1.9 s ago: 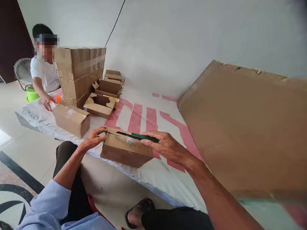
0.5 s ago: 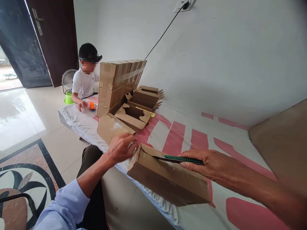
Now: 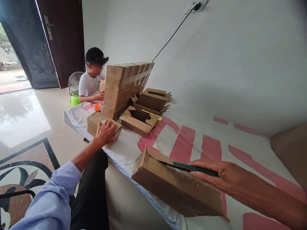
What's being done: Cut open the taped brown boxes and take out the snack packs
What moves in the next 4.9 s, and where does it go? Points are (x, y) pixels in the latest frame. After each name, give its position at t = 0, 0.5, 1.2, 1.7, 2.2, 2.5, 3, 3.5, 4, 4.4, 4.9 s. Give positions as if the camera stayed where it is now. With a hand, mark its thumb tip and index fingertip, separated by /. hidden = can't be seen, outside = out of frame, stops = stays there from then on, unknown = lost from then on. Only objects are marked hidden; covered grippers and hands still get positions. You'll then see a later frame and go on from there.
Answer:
green utility knife: hidden hidden (201, 162) (209, 163) (228, 175) (239, 182) outside outside outside stops
small taped brown box: (177, 185) (175, 183) (176, 178) (178, 179) (180, 179) (179, 178) (181, 178) (182, 178) (180, 173) (178, 174) (172, 169)
left hand: (116, 137)/(117, 130) (142, 161)/(147, 162) (152, 155)/(154, 155) (154, 158)/(160, 154) (152, 158)/(159, 155) (152, 159)/(161, 156) (156, 159)/(163, 155) (159, 165)/(165, 151) (153, 172)/(158, 138) (150, 166)/(160, 142) (163, 159)/(160, 143)

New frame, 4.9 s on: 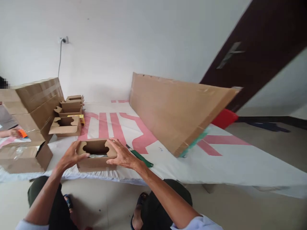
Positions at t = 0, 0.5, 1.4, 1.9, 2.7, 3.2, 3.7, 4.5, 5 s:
small taped brown box: (97, 155) (99, 159) (104, 161) stops
white Super Meal snack pack: (97, 155) (97, 155) (81, 160) (83, 155) (86, 138) (82, 133) (82, 129) (85, 131) (85, 132)
left hand: (88, 154)/(85, 143) (73, 151)/(77, 141) (89, 169)/(82, 151) (91, 168)/(83, 150) (86, 154)/(82, 141) (87, 144)/(88, 135) (79, 131)/(77, 126) (82, 129)/(82, 126) (81, 129)/(82, 126)
right hand: (107, 163)/(104, 139) (107, 161)/(106, 144) (95, 163)/(98, 165) (96, 153)/(103, 156) (102, 131)/(108, 139) (100, 128)/(97, 130) (99, 134)/(100, 133) (97, 138)/(99, 138) (97, 138)/(100, 139)

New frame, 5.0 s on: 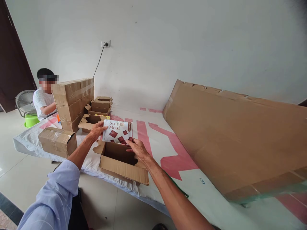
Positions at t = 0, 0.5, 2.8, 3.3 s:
white Super Meal snack pack: (118, 132) (120, 130) (151, 152) (151, 154)
open empty brown box: (91, 123) (91, 123) (100, 116) (102, 112)
left hand: (111, 127)/(110, 124) (112, 128)/(110, 123) (101, 117)/(100, 122) (103, 113)/(101, 118)
right hand: (123, 140)/(126, 142) (128, 138)/(130, 138) (150, 158)/(151, 159) (149, 158)/(151, 159)

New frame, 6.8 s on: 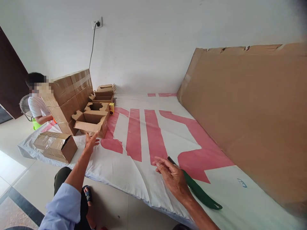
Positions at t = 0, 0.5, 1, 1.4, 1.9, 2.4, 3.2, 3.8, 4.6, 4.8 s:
green utility knife: (197, 188) (197, 188) (197, 188) (197, 188) (197, 188) (197, 188) (197, 188) (183, 177) (183, 173) (184, 175)
small taped brown box: (92, 124) (94, 118) (94, 116) (92, 118) (91, 122) (91, 127) stops
small taped brown box: (55, 146) (55, 146) (55, 146) (55, 146) (55, 146) (55, 146) (73, 151) (80, 152) (126, 169) (127, 170)
left hand: (98, 131)/(92, 131) (102, 119)/(100, 124) (100, 116)/(99, 122) (99, 119)/(98, 125) (101, 123)/(100, 129) (110, 137)/(103, 135) (89, 155)/(89, 144) (79, 161)/(84, 143) (101, 152)/(102, 151) (102, 154)/(101, 151)
right hand: (157, 161)/(154, 159) (153, 165)/(149, 163) (153, 166)/(147, 163) (157, 166)/(151, 164) (171, 164)/(166, 161) (172, 167)/(169, 165) (173, 166)/(169, 164) (179, 166)/(182, 165) (179, 174)/(183, 176) (181, 178)/(185, 181)

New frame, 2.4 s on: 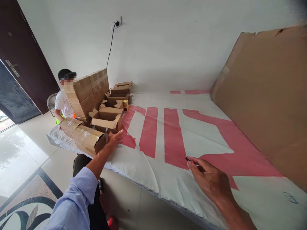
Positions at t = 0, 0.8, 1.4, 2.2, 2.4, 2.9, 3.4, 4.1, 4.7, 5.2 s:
green utility knife: (198, 167) (198, 167) (202, 176) (203, 173) (204, 175) (209, 171) (209, 173) (137, 144) (135, 143) (130, 141)
small taped brown box: (89, 140) (90, 141) (95, 143) (138, 161) (139, 162) (137, 159) (138, 159) (140, 163) stops
left hand: (123, 130)/(117, 129) (103, 143)/(104, 133) (94, 148)/(99, 133) (114, 141)/(115, 141) (114, 142)/(114, 141) (116, 144)/(117, 143) (116, 144)/(119, 142) (116, 150)/(120, 144) stops
right hand: (188, 163)/(186, 162) (189, 163)/(186, 161) (198, 165)/(202, 165) (198, 174)/(202, 176) (200, 177)/(205, 181) (203, 173)/(208, 176) (200, 169)/(206, 172) (136, 147)/(139, 149) (137, 145)/(138, 147) (133, 144)/(134, 147)

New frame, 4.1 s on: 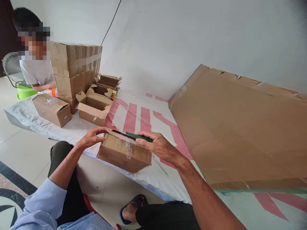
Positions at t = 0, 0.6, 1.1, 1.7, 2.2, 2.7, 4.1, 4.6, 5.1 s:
green utility knife: (135, 136) (133, 135) (128, 133) (140, 137) (162, 144) (165, 159) (171, 167) stops
small taped brown box: (125, 152) (124, 152) (124, 152) (126, 150) (127, 151) (131, 147) (122, 147) (121, 147) (126, 150)
red and clear snack pack: hidden hidden hidden hidden hidden (131, 145) (118, 138) (121, 136) (139, 117)
left hand: (109, 140)/(112, 134) (110, 140)/(114, 134) (109, 140)/(113, 133) (109, 139)/(114, 133) (109, 139)/(116, 131) (107, 150)/(113, 126) (107, 151)/(109, 122) (107, 152)/(109, 124) (108, 125)/(110, 120)
right hand: (134, 139)/(132, 140) (134, 137)/(131, 139) (131, 136)/(128, 138) (142, 139)/(140, 143) (168, 148)/(166, 149) (165, 162)/(164, 158) (123, 144)/(125, 141) (127, 137)/(124, 140) (160, 114)/(151, 113)

